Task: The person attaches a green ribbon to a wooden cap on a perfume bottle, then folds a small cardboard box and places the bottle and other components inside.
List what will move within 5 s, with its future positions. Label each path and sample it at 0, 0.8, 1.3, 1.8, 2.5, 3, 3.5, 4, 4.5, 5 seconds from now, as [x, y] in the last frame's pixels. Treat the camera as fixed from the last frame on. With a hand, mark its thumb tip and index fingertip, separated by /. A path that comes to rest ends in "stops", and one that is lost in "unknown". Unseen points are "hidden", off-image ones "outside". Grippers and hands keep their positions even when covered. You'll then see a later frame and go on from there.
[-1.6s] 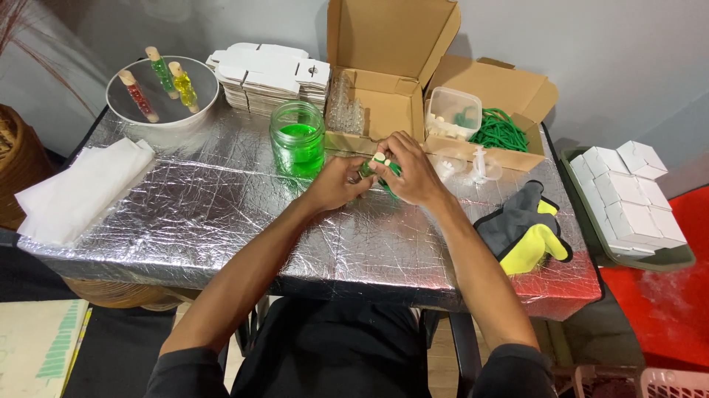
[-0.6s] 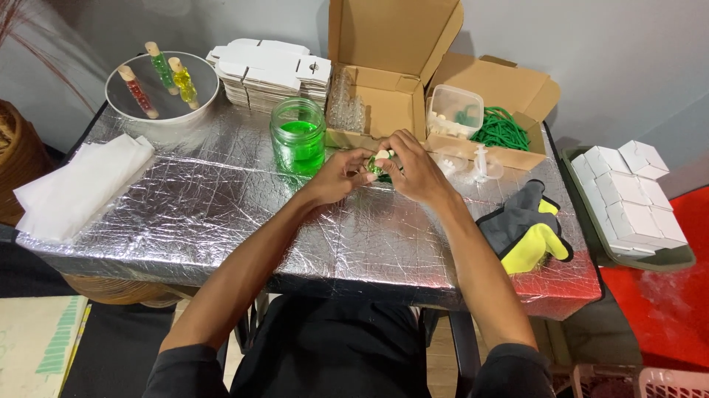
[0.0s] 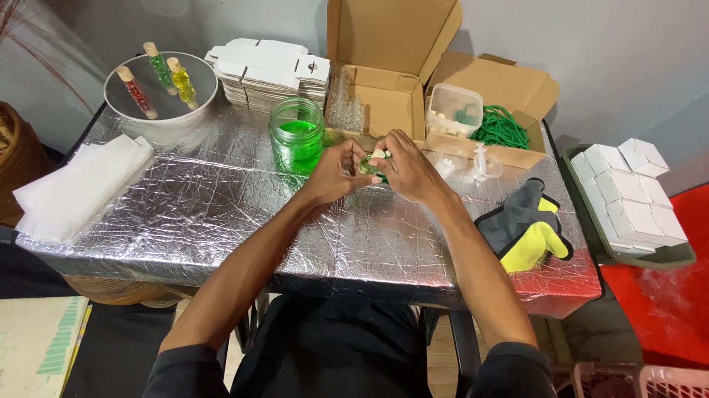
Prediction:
small green perfume bottle with wooden cap and green cord: [369, 165] [365, 159] [371, 159] [370, 155] [371, 163] [368, 169] [372, 171] [381, 181] [379, 184] [381, 176]
left hand: [378, 184]/[366, 163] [376, 175]/[370, 151] [370, 176]/[370, 140] [375, 174]/[377, 147] [370, 172]/[377, 177] [360, 181]/[371, 174] [365, 185]/[375, 186] [379, 176]/[391, 161] [382, 165]/[382, 150] [383, 169]/[382, 154]
right hand: [370, 161]/[379, 156] [369, 164]/[374, 146] [379, 154]/[371, 145] [385, 148]/[372, 144] [385, 146]/[375, 144] [393, 153]/[385, 153] [401, 144]/[397, 150] [393, 147]/[389, 150] [383, 147]/[380, 145] [386, 144]/[385, 148]

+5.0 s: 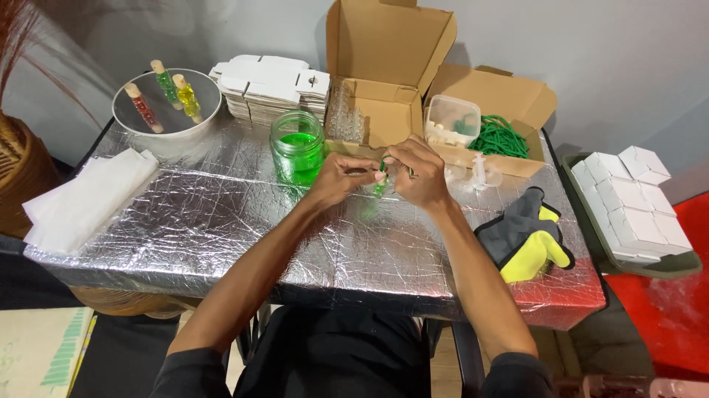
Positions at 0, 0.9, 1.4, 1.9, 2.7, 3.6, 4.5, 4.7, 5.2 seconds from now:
small green perfume bottle with wooden cap and green cord: [380, 186] [367, 182] [369, 185] [372, 189] [376, 186] [376, 184] [364, 179] stops
left hand: [382, 178]/[381, 164] [378, 173]/[379, 163] [379, 176]/[381, 165] [379, 182]/[383, 171] [381, 181]/[385, 168] [382, 179]/[384, 166] [369, 169]/[376, 155] stops
right hand: [384, 154]/[383, 158] [392, 143]/[392, 127] [392, 145]/[392, 141] [398, 140]/[397, 145] [395, 145]/[399, 134] [495, 119]/[501, 114] [360, 190]/[364, 175] [360, 187]/[362, 172] [347, 188]/[362, 185]

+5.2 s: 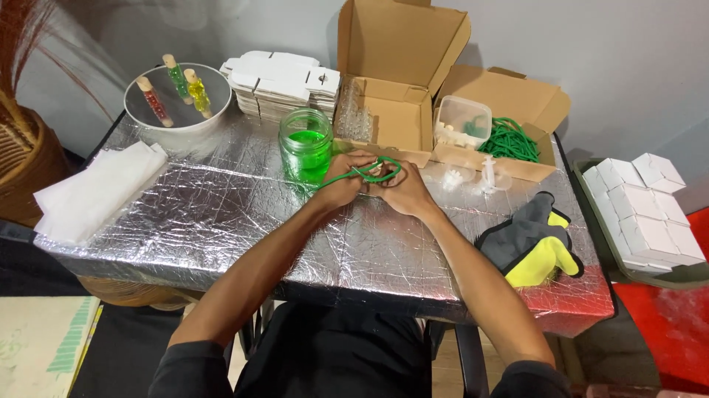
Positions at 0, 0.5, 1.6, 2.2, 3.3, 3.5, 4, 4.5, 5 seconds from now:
small green perfume bottle with wooden cap and green cord: [369, 180] [373, 181] [378, 176] [377, 170] [372, 139] [371, 142] [372, 167] [374, 154] [371, 141]
left hand: [379, 169]/[386, 159] [378, 168]/[389, 159] [384, 175]/[392, 154] [383, 174]/[384, 145] [372, 142]/[380, 122] [372, 144]/[377, 117] [373, 159]/[384, 145] [375, 164]/[388, 130] [311, 75]/[314, 66]
right hand: [354, 187]/[369, 184] [362, 193]/[371, 186] [372, 189]/[383, 176] [382, 159]/[389, 147] [386, 152]/[391, 145] [393, 149]/[380, 136] [390, 180]/[386, 179] [399, 150]/[391, 130] [407, 143]/[398, 133]

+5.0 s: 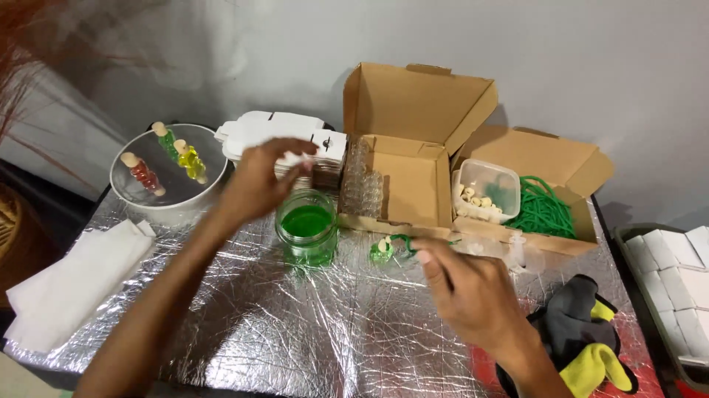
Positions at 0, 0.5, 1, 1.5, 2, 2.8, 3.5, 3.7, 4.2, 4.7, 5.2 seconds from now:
small white and brown folding cardboard box: [279, 134] [282, 136] [282, 133] [275, 80] [369, 345] [381, 326] [383, 326] [381, 339] [386, 344] [383, 348] [385, 361]
left hand: [311, 165]/[316, 152] [328, 165]/[336, 132] [323, 160]/[331, 130] [290, 104]/[304, 78] [358, 276]/[421, 244] [350, 311]/[356, 273] [353, 314]/[359, 279] [354, 321]/[362, 292] [369, 318]/[374, 294] [365, 323]/[365, 289] [363, 322]/[365, 307]
right hand: [427, 263]/[415, 239] [384, 363]/[406, 364] [378, 369]/[400, 373] [380, 379]/[403, 383] [452, 342]/[430, 283] [414, 315]/[402, 326] [414, 313]/[416, 284] [411, 318]/[406, 293] [422, 312]/[420, 298] [422, 318]/[409, 295] [417, 319]/[404, 302]

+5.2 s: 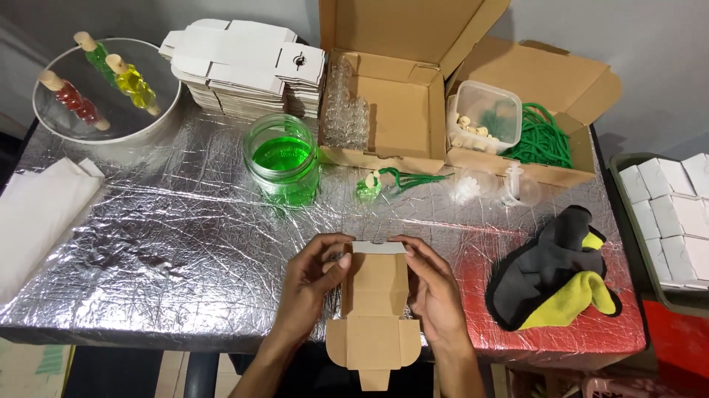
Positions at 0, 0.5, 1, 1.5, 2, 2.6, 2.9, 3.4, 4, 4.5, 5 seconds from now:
left hand: [350, 261]/[352, 246] [351, 263]/[343, 258] [350, 257]/[348, 245] [358, 261]/[358, 245] [350, 267]/[358, 249] [360, 266]/[357, 247] [357, 267]/[359, 250] [355, 268]/[365, 247] [356, 264]/[369, 238] [354, 262]/[369, 246] [348, 271]/[374, 248]
right hand: [408, 256]/[394, 239] [397, 262]/[389, 239] [390, 263]/[386, 242] [380, 266]/[385, 242] [383, 264]/[388, 239] [380, 267]/[384, 243] [377, 269]/[378, 251] [379, 269]/[374, 252] [382, 262]/[374, 248] [383, 259]/[372, 249] [395, 263]/[376, 253]

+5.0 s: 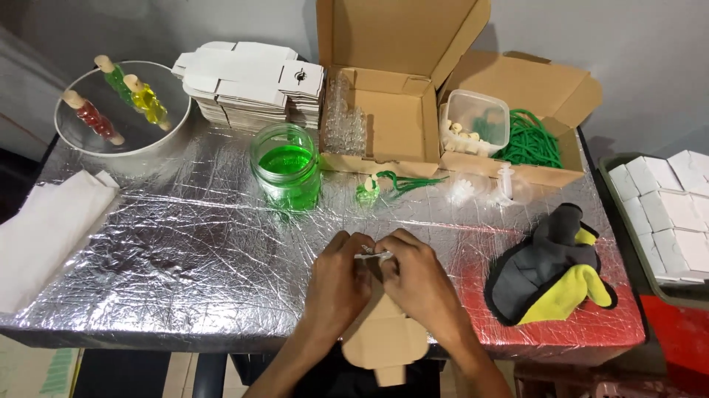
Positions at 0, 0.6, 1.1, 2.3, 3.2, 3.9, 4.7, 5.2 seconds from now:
small green perfume bottle with wooden cap and green cord: [368, 192] [368, 192] [368, 192] [368, 192] [368, 192] [368, 192] [395, 191] [456, 211]
small white and brown folding cardboard box: [379, 308] [404, 278] [371, 266] [373, 270] [374, 276] [354, 275] [365, 246] [381, 188]
left hand: [350, 271]/[374, 248] [389, 362]/[353, 253] [386, 318]/[331, 253] [380, 310]/[359, 240] [376, 310]/[335, 256] [349, 299]/[305, 226] [349, 284]/[339, 221] [377, 207]/[358, 160]
right hand: [394, 262]/[376, 253] [364, 302]/[327, 281] [427, 273]/[432, 241] [392, 285]/[379, 257] [399, 266]/[412, 271] [368, 305]/[406, 225] [416, 202]/[385, 181] [469, 219]/[454, 203]

